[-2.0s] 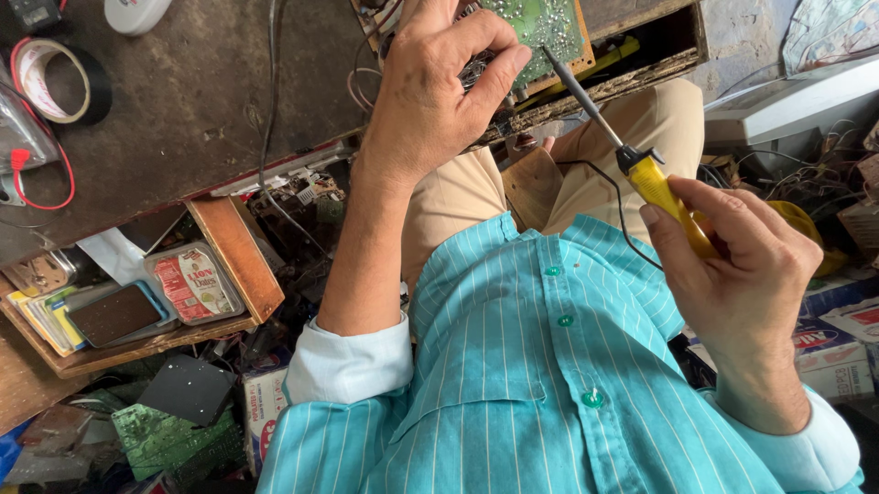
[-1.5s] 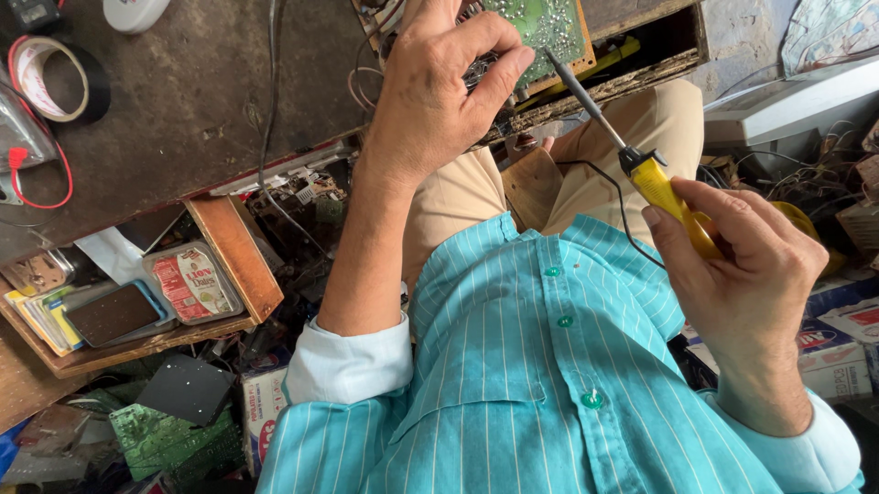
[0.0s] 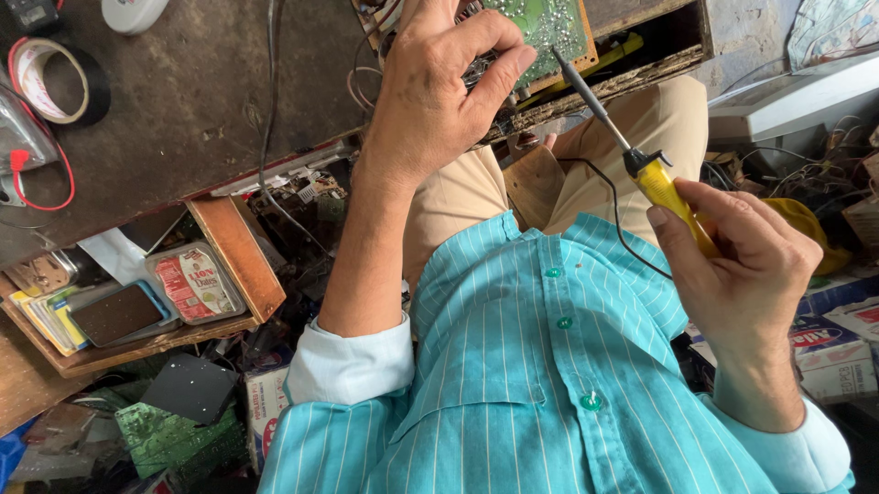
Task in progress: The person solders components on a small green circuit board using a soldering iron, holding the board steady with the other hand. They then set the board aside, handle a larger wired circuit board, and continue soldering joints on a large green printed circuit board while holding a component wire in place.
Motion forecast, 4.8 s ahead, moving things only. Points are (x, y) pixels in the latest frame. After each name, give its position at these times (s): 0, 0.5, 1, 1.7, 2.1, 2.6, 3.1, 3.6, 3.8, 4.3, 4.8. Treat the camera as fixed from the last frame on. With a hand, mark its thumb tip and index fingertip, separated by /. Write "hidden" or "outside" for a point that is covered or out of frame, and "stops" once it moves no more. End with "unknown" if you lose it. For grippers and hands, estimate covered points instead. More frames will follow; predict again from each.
yellow-handled soldering iron: (648, 174) (633, 183) (636, 181) (742, 132) (712, 137) (707, 137) (811, 92) outside outside (678, 16) (623, 10)
left hand: (533, 53)/(505, 56) (534, 56)/(509, 56) (541, 55)/(515, 55) (545, 54)/(520, 48) (547, 49)/(523, 48) (536, 42)/(510, 52) (529, 38)/(501, 50) (515, 46)/(491, 49) (513, 47)/(491, 52) (530, 57)/(505, 49) (527, 51)/(503, 49)
right hand: (660, 208)/(683, 178) (646, 222)/(658, 199) (649, 221)/(661, 198) (767, 185)/(791, 149) (732, 174)/(758, 149) (730, 179)/(745, 148) (819, 175)/(844, 140) (871, 24)/outside (869, 22)/outside (590, 76)/(647, 41) (551, 60)/(602, 30)

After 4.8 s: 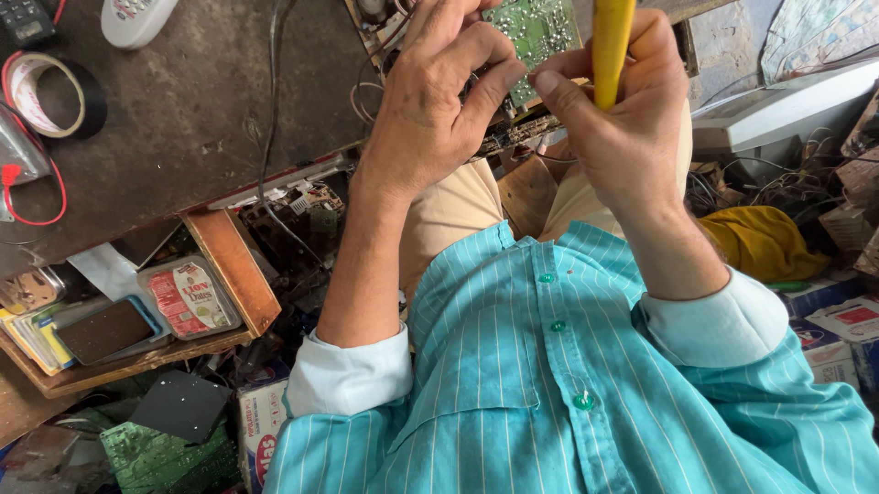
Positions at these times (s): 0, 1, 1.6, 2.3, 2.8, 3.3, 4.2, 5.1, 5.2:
yellow-handled soldering iron: (613, 30) (793, 113) (769, 86) (734, 136) (707, 160) (698, 145) (690, 138) (722, 137) (712, 141)
coil of solder wire: hidden (471, 82) (481, 55) (479, 85) (479, 87) (484, 83) (487, 83) (481, 71) (482, 74)
left hand: (523, 68)/(499, 66) (511, 57)/(489, 67) (520, 9)/(499, 28) (517, 64)/(493, 71) (510, 73)/(488, 79) (528, 61)/(499, 72) (529, 62)/(502, 74) (521, 41)/(498, 55) (523, 48)/(501, 59)
right hand: (545, 76)/(593, 49) (775, 178)/(813, 139) (781, 150)/(808, 120) (759, 193)/(783, 165) (730, 209)/(751, 180) (728, 200)/(744, 168) (716, 188)/(735, 160) (746, 199)/(767, 169) (738, 199)/(757, 166)

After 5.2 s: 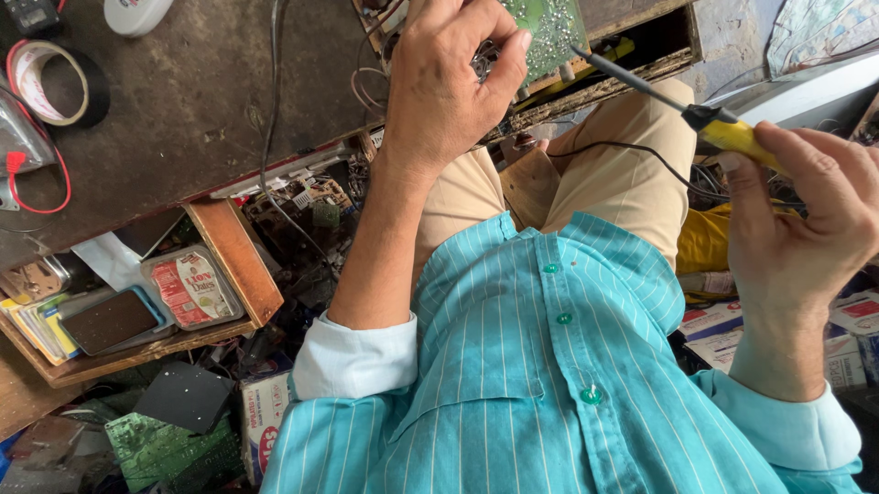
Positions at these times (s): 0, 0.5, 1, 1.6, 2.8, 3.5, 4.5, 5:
yellow-handled soldering iron: (717, 128) (699, 122) (704, 119) (756, 113) (743, 71) (724, 59) (719, 60) (715, 58)
coil of solder wire: (483, 60) (485, 60) (487, 59) (480, 50) (471, 44) stops
left hand: (525, 33)/(503, 44) (523, 35)/(503, 44) (525, 34)/(503, 50) (521, 14)/(500, 29) (499, 3)/(488, 5) (511, 3)/(497, 11) outside/(495, 7) (502, 0)/(493, 6)
right hand: (743, 187)/(763, 152) (731, 177)/(743, 146) (738, 181)/(750, 150) (771, 179)/(797, 146) (775, 134)/(797, 95) (753, 116)/(774, 83) (752, 112)/(767, 76) (746, 114)/(769, 74)

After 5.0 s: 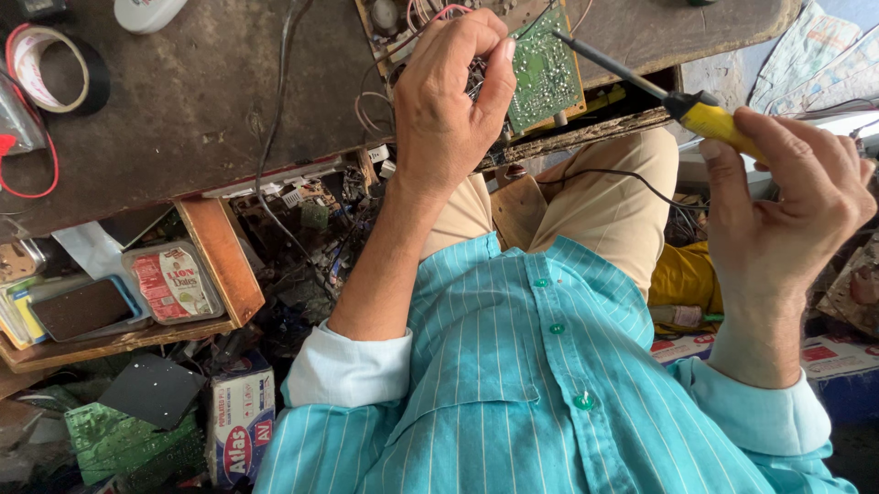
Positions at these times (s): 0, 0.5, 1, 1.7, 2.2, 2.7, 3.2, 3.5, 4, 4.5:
yellow-handled soldering iron: (696, 115) (685, 116) (817, 110) hidden hidden hidden hidden hidden hidden hidden
coil of solder wire: (475, 78) (476, 78) (475, 75) (479, 80) (498, 93) (481, 62) (459, 76) (465, 73) (463, 61) (466, 59)
left hand: (505, 42)/(496, 46) (507, 44)/(492, 51) (506, 41)/(493, 45) (509, 43)/(498, 46) (528, 59)/(513, 57) (509, 27)/(502, 26) (491, 35)/(476, 46) (496, 29)/(484, 43) (498, 22)/(482, 34) (498, 24)/(484, 31)
right hand: (721, 170)/(743, 136) (711, 166)/(726, 134) (797, 140)/(807, 130) (541, 111)/(546, 104) (453, 89)/(462, 70) (544, 221)/(545, 212) (691, 393)/(676, 375) (712, 399)/(688, 370) (695, 419)/(694, 397) (521, 105)/outside

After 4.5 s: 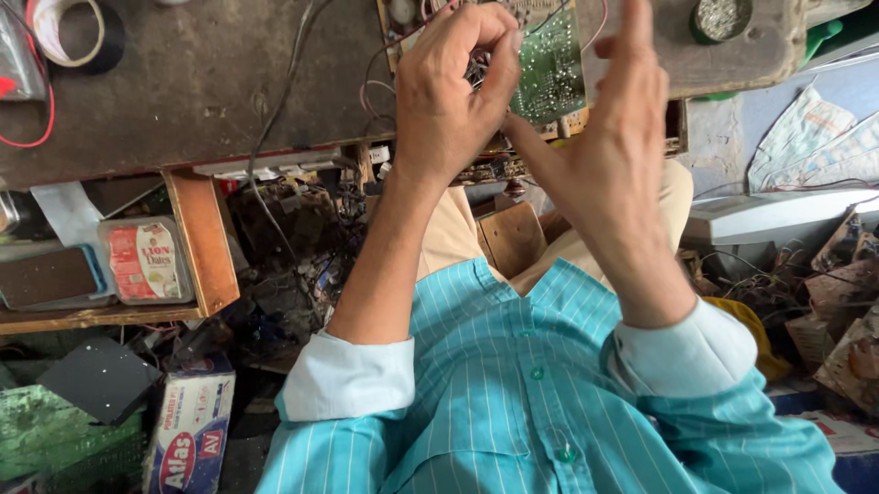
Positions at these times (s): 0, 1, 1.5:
small green circuit board: (549, 66) outside (592, 27)
coil of solder wire: (477, 69) outside outside
left hand: (511, 39)/(496, 43) outside outside
right hand: (526, 126)/(643, 14) (537, 65)/(654, 2) (541, 93)/(648, 14)

